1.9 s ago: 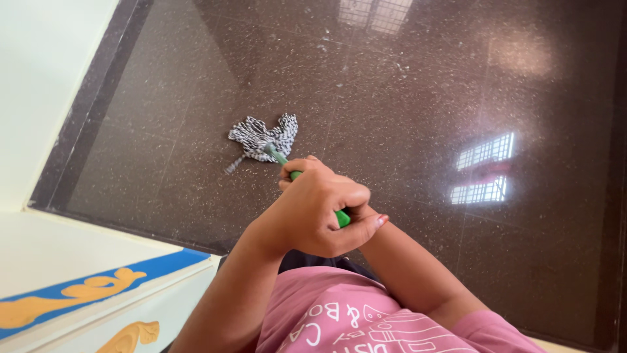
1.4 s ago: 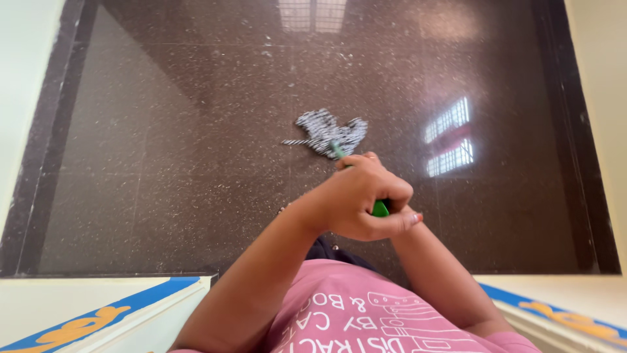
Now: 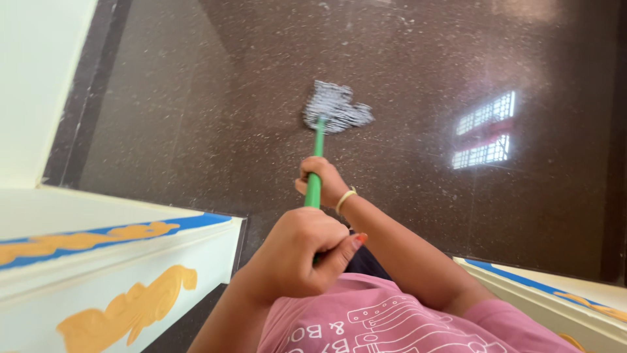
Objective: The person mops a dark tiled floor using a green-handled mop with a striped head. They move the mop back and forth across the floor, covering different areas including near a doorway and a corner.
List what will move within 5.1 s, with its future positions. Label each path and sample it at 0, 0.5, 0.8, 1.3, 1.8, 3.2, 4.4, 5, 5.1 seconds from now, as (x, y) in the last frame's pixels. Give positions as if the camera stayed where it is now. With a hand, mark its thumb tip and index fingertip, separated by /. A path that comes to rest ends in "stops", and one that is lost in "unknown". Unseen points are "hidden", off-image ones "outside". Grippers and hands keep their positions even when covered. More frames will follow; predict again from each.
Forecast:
green-handled mop with striped head: (321, 126) (243, 187) (290, 182) (440, 201) (449, 233) (539, 164) outside outside outside
left hand: (359, 244)/(328, 259) (297, 280)/(267, 290) (339, 277)/(304, 288) (416, 291)/(405, 292) (416, 313)/(386, 312) (513, 225)/(481, 218) outside outside outside
right hand: (299, 184)/(308, 181) (241, 216)/(236, 211) (273, 210)/(275, 205) (384, 219)/(397, 225) (381, 243)/(396, 250) (440, 182)/(445, 189) (467, 16)/(473, 20) (575, 87)/(580, 94) (593, 84)/(597, 91)

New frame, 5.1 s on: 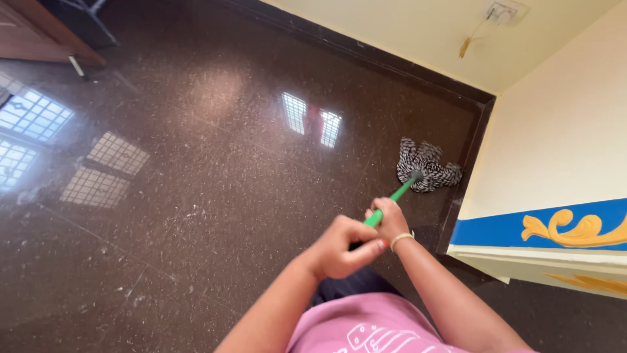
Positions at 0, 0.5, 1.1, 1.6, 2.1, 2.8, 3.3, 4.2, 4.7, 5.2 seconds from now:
green-handled mop with striped head: (414, 177) (349, 85) (273, 23) (285, 1) outside outside outside (437, 62) (437, 22) outside
left hand: (380, 249)/(371, 254) (330, 129)/(309, 144) (231, 27)/(219, 39) outside outside outside outside outside outside outside
right hand: (366, 210)/(375, 211) (312, 146)/(320, 144) (247, 81)/(259, 85) (280, 58)/(284, 67) (274, 50)/(281, 55) outside/(347, 6) outside/(369, 2) (390, 79)/(385, 89) (401, 52)/(407, 72) outside/(444, 3)

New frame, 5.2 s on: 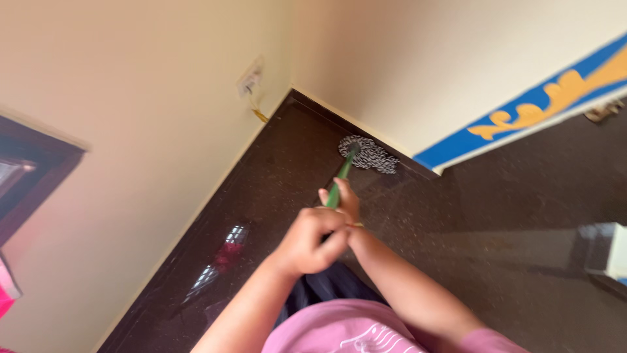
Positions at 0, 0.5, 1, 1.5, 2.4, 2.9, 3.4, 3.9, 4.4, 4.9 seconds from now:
green-handled mop with striped head: (353, 152) (314, 111) (298, 95) (348, 104) (488, 205) (395, 169) (274, 166) (323, 205) (459, 298) outside
left hand: (343, 235)/(342, 238) (297, 200)/(293, 204) (293, 198)/(288, 204) (319, 176)/(318, 188) (443, 236)/(434, 240) (324, 222)/(319, 228) (196, 274)/(192, 280) (240, 307)/(236, 309) outside outside
right hand: (320, 191)/(333, 180) (280, 170)/(286, 159) (268, 176)/(272, 172) (288, 170)/(298, 173) (413, 222)/(415, 232) (325, 200)/(331, 208) (221, 218)/(231, 222) (260, 236)/(269, 239) (399, 303)/(402, 314) outside

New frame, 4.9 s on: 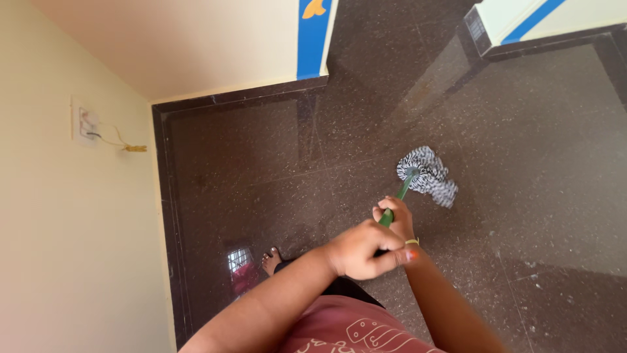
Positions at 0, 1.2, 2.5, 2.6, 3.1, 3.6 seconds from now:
green-handled mop with striped head: (410, 176) (150, 201) (376, 187) (355, 181) (192, 176) (137, 229)
left hand: (407, 257)/(401, 263) outside (369, 269)/(358, 276) (353, 267)/(346, 275) (224, 309)/(216, 321) outside
right hand: (373, 208)/(380, 210) (178, 288)/(190, 279) (347, 216)/(359, 226) (330, 212)/(343, 222) (209, 250)/(220, 247) (173, 306)/(189, 295)

